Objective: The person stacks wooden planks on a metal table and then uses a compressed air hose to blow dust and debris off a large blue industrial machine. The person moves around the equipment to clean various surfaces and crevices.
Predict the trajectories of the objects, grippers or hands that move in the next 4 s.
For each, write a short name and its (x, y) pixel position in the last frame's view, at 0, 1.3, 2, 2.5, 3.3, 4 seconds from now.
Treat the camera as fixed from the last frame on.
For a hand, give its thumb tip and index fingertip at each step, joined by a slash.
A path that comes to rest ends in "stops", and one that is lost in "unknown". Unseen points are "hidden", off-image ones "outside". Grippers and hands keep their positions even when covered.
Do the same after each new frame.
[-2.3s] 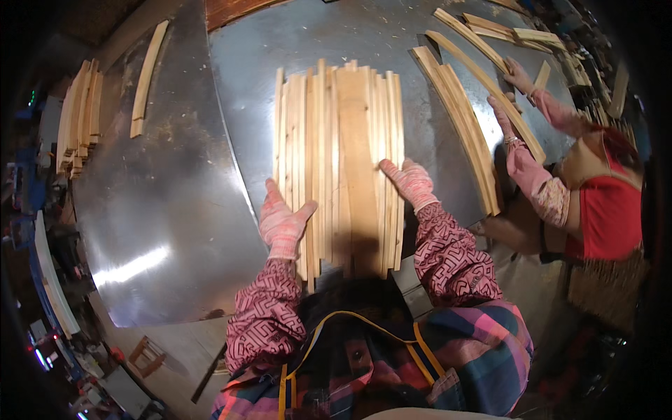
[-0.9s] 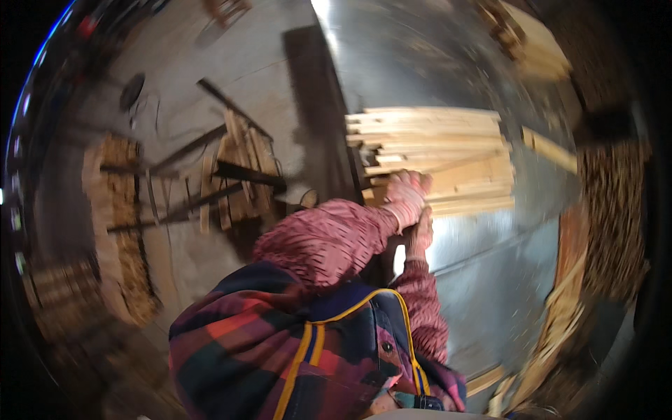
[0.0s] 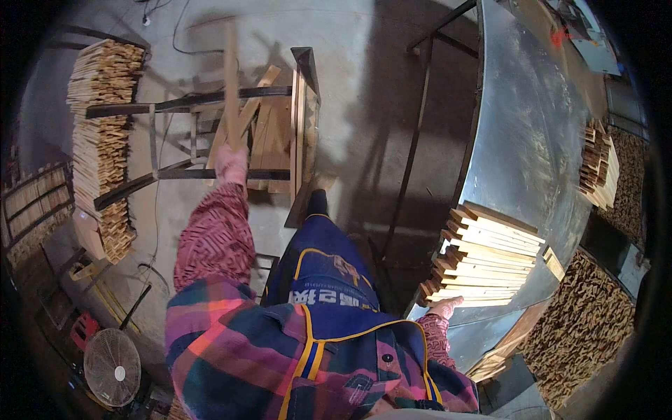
large bundle of wooden planks: (485, 257) (489, 255) (556, 274) (497, 245) (484, 229) (499, 244)
left hand: (242, 141)/(235, 148) (533, 246)/(523, 237) (602, 258)/(598, 259) (532, 239)/(527, 229) (520, 208)/(516, 201) (524, 274)/(533, 264)
right hand: (452, 294)/(457, 298) (508, 299)/(498, 293) (550, 339)/(552, 336) (502, 298)/(503, 300) (466, 285)/(462, 285) (450, 343)/(449, 344)

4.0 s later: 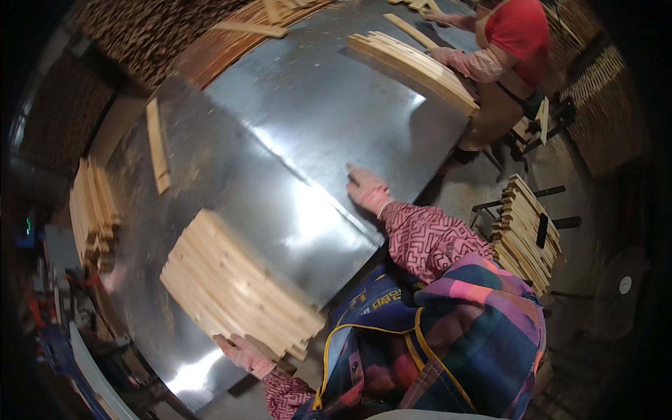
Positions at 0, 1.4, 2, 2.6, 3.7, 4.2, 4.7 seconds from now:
large bundle of wooden planks: (239, 286) (253, 273) (253, 273) (253, 273) (246, 278) (246, 278) (238, 264)
small bundle of curved wooden planks: (415, 68) (352, 61) (319, 186) (331, 208) hidden hidden hidden
left hand: (231, 338)/(215, 336) (379, 76)/(330, 65) (299, 208)/(271, 200) (316, 237)/(304, 240) (253, 331)/(244, 327) (223, 326)/(220, 326) (183, 209)/(167, 214)
right hand: (351, 183)/(350, 165) (386, 88)/(378, 79) (315, 184)/(303, 161) (350, 184)/(346, 172) (259, 333)/(257, 289) (281, 256)/(283, 238) (274, 113)/(278, 99)

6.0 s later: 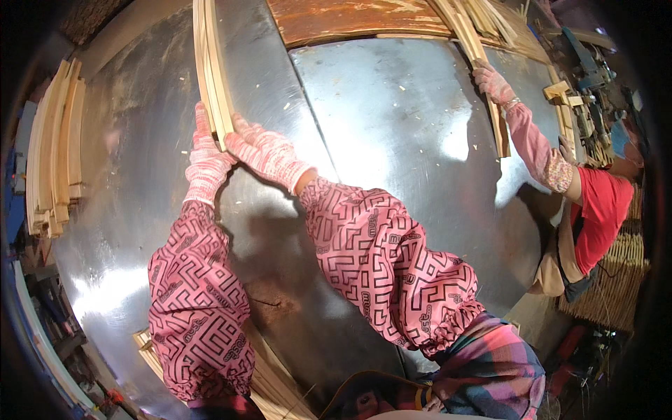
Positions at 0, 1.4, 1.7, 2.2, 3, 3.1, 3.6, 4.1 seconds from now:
few stacked wooden slats: (211, 68) (221, 55) stops
left hand: (242, 150)/(200, 108) (383, 412)/(373, 391) (382, 405)/(371, 387) (438, 385)/(427, 365) (411, 392)/(396, 373) (410, 392)/(395, 374) (408, 378)/(389, 364) (394, 405)/(374, 398)
right hand: (230, 140)/(243, 117) (368, 377)/(368, 373) (390, 380)/(387, 373) (443, 343)/(440, 341) (440, 342)/(439, 339) (441, 341)/(440, 338) (445, 338)/(442, 335) (439, 333)/(434, 330)

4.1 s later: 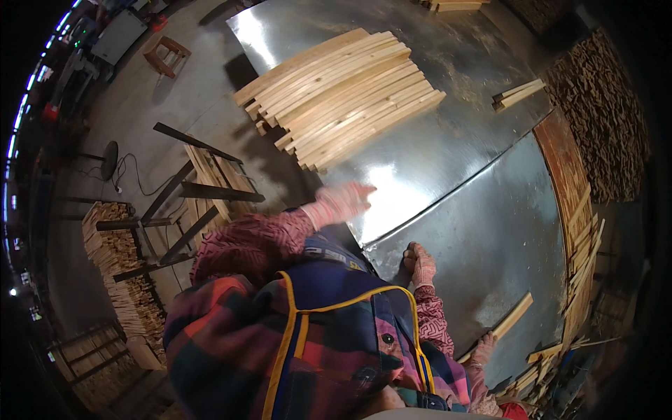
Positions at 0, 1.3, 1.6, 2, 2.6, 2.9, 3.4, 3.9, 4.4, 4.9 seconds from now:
large bundle of wooden planks: (338, 97) (344, 88) (321, 66) (243, 10) outside outside outside outside outside outside
left hand: (366, 205)/(369, 185) (311, 65)/(311, 63) (286, 55)/(294, 61) (206, 25)/(209, 25) outside outside outside outside outside outside
right hand: (417, 244)/(411, 245) (389, 115)/(381, 124) (373, 86)/(362, 89) (289, 0)/(278, 9) outside outside outside outside outside outside

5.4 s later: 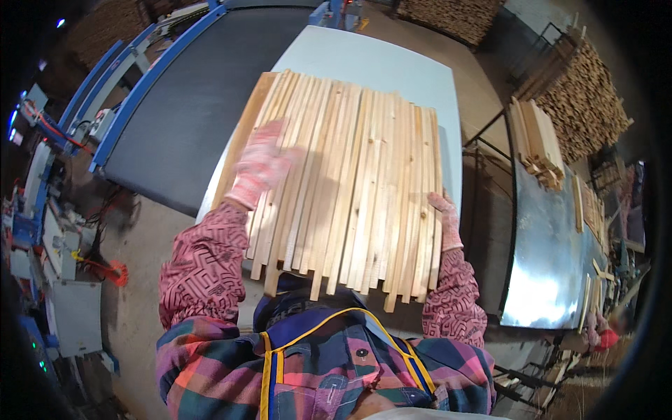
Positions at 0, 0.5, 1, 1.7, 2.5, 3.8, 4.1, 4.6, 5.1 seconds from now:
large bundle of wooden planks: (341, 184) (330, 186) (214, 152) (192, 96) stops
left hand: (303, 156)/(284, 128) (253, 181)/(237, 159) (147, 142)/(148, 130) (153, 197)/(161, 170) (443, 246)/(458, 228) (451, 201)/(436, 197) (462, 124)/(452, 120) (435, 50)/(427, 49) (385, 37)/(374, 40)
right hand: (434, 197)/(431, 182) (429, 207)/(411, 201) (239, 145)/(240, 143) (172, 159)/(184, 145) (405, 354)/(399, 348) (482, 176)/(479, 174) (470, 153)/(466, 150) (471, 121)/(468, 119) (439, 66)/(440, 70)

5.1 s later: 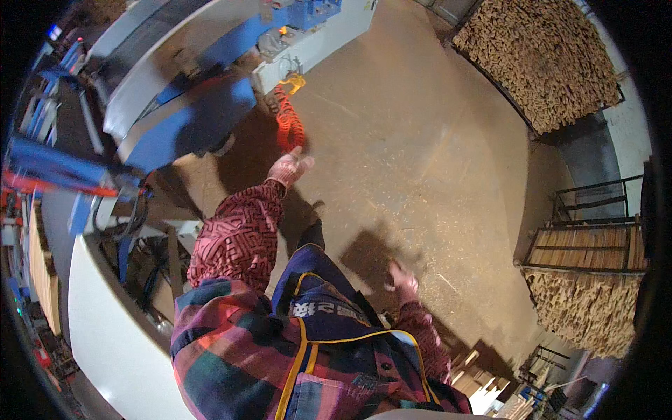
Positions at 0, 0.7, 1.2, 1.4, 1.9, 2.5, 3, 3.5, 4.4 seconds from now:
yellow air gun with orange coiled hose: (293, 83) (286, 83) (356, 88) (388, 160) (276, 170) (325, 87) (338, 69) (311, 61) (316, 57)
left hand: (302, 162)/(290, 151) (299, 90)/(292, 93) (353, 116)/(348, 104) (387, 195)/(383, 185) (334, 252)/(328, 256) (303, 249)/(297, 247) (361, 158)/(353, 156) (312, 118)/(304, 127) (316, 144)/(311, 152)
right hand: (387, 269)/(390, 267) (378, 200)/(375, 204) (381, 169)/(388, 157) (376, 175)/(371, 164) (264, 168)/(273, 174) (317, 73)/(323, 88) (339, 44)/(323, 64) (312, 35)/(298, 57) (304, 55)/(309, 63)

